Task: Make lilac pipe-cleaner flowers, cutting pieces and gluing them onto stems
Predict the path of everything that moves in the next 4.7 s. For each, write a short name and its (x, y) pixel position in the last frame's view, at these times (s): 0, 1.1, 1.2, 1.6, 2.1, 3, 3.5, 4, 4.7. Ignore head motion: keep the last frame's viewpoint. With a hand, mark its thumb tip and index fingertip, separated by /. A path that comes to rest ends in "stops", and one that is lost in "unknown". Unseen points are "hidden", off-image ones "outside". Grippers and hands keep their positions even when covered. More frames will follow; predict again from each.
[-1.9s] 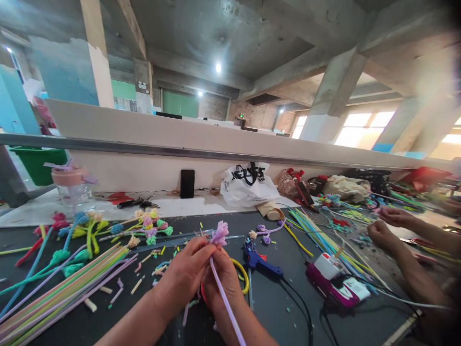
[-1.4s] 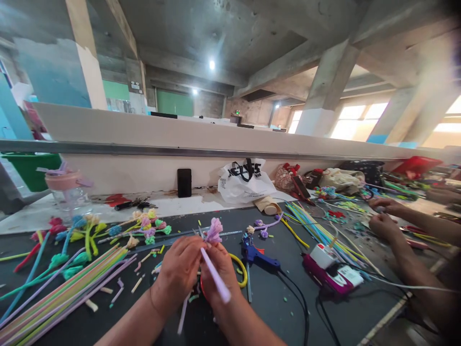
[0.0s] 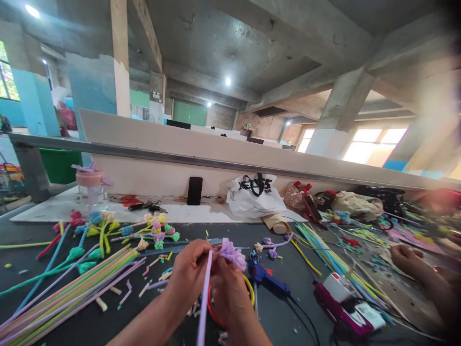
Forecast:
lilac pipe-cleaner flower bunch: (223, 258) (233, 257) (231, 255) (218, 257) (222, 256) (222, 254) (218, 253) (218, 253) (225, 251)
left hand: (215, 254)/(216, 262) (218, 258)/(223, 269) (222, 262)/(225, 273) (217, 264)/(220, 250) (220, 257)/(212, 246) (213, 265)/(219, 263) (213, 258)/(214, 263) (216, 261)/(213, 267) (212, 261)/(213, 270)
right hand: (221, 260)/(219, 252) (231, 258)/(229, 253) (229, 257)/(226, 253) (215, 264)/(217, 260) (222, 254)/(223, 257) (218, 256)/(220, 257) (217, 259)/(219, 260) (219, 259)/(222, 256) (220, 258)/(221, 255)

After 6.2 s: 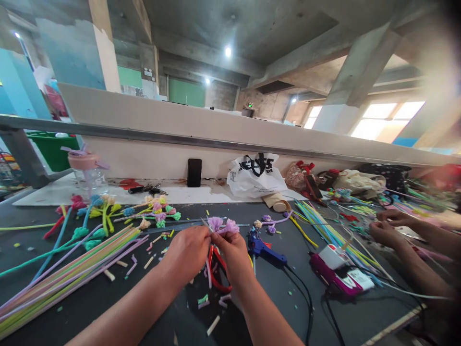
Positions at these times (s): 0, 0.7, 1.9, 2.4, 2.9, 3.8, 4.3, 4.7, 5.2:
lilac pipe-cleaner flower bunch: (221, 229) (221, 240) (214, 241) (206, 242) (208, 245) (194, 263) (194, 263) (194, 263) (189, 256)
left hand: (207, 237)/(208, 244) (220, 248)/(219, 251) (213, 239)/(214, 234) (213, 243)/(214, 241) (215, 250)/(215, 250) (114, 248)/(116, 248) (115, 245)/(116, 250) (123, 247)/(125, 249) (115, 248)/(120, 249)
right hand: (212, 234)/(211, 231) (220, 236)/(219, 237) (212, 240)/(213, 241) (212, 241)/(215, 245) (211, 245)/(216, 250) (238, 221)/(234, 225) (240, 221)/(237, 222) (199, 256)/(205, 262) (188, 259)/(196, 263)

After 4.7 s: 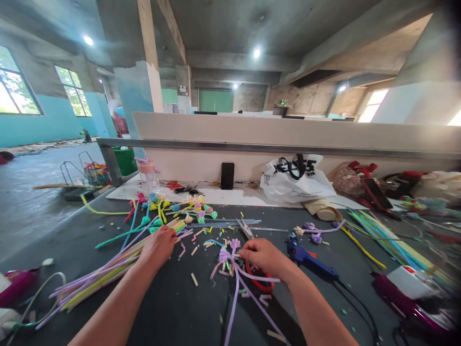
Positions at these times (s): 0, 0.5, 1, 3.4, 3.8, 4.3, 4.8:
lilac pipe-cleaner flower bunch: (232, 259) (228, 252) (234, 243) (217, 216) stops
long lilac pipe cleaner: hidden hidden hidden (220, 227) (243, 300) (209, 300) (201, 288)
left hand: (174, 236)/(175, 238) (169, 235)/(172, 237) (170, 235)/(172, 239) (158, 243)/(156, 249) (230, 242)/(227, 246) (236, 259)/(235, 261) (224, 252)/(222, 254)
right hand: (238, 252)/(243, 259) (227, 254)/(234, 259) (232, 245)/(234, 246) (258, 237)/(251, 232) (249, 252)/(238, 236) (256, 242)/(247, 230) (258, 262)/(260, 244)

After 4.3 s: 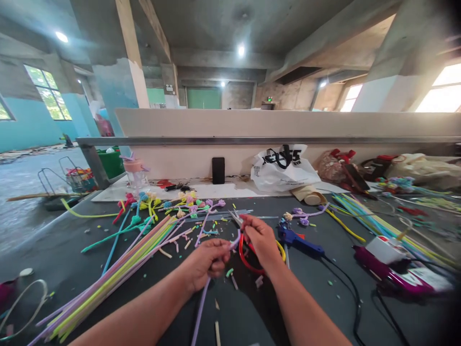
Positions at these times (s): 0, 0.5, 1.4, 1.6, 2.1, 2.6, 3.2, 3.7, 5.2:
long lilac pipe cleaner: (205, 288) (196, 278) (198, 274) (196, 276) (196, 279) (208, 297) (207, 290) (207, 293) (204, 293)
red and yellow handled scissors: (252, 248) (251, 244) (286, 223) (293, 216) (298, 272) (290, 269) (292, 307) (285, 299) (292, 297)
left hand: (229, 246)/(229, 248) (218, 241)/(216, 243) (221, 242)/(220, 248) (220, 243)/(221, 244) (221, 247)/(224, 245) (240, 262)/(243, 268) (235, 253)/(243, 261) (236, 256)/(237, 267) (236, 261)/(233, 269)
right hand: (249, 230)/(240, 219) (252, 249)/(254, 232) (274, 223)/(279, 224) (291, 219)/(281, 213) (312, 289)/(281, 248) (295, 281)/(275, 253) (287, 314)/(283, 297) (272, 309)/(284, 312) (275, 291)/(285, 310)

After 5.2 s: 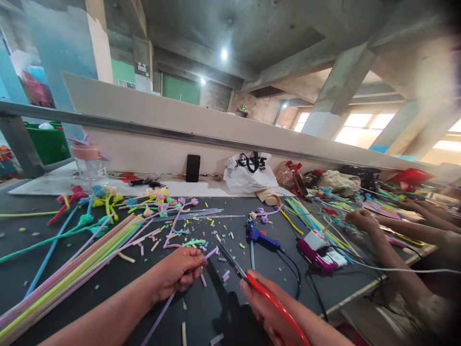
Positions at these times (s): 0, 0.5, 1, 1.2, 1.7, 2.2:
red and yellow handled scissors: (252, 284) (243, 292) (242, 290) (243, 290) (243, 294) (242, 296)
right hand: (241, 281)/(247, 295) (228, 294)/(240, 303) (226, 292)/(240, 301) (226, 293)/(241, 301) (228, 297)/(240, 300) (226, 303)/(241, 307)

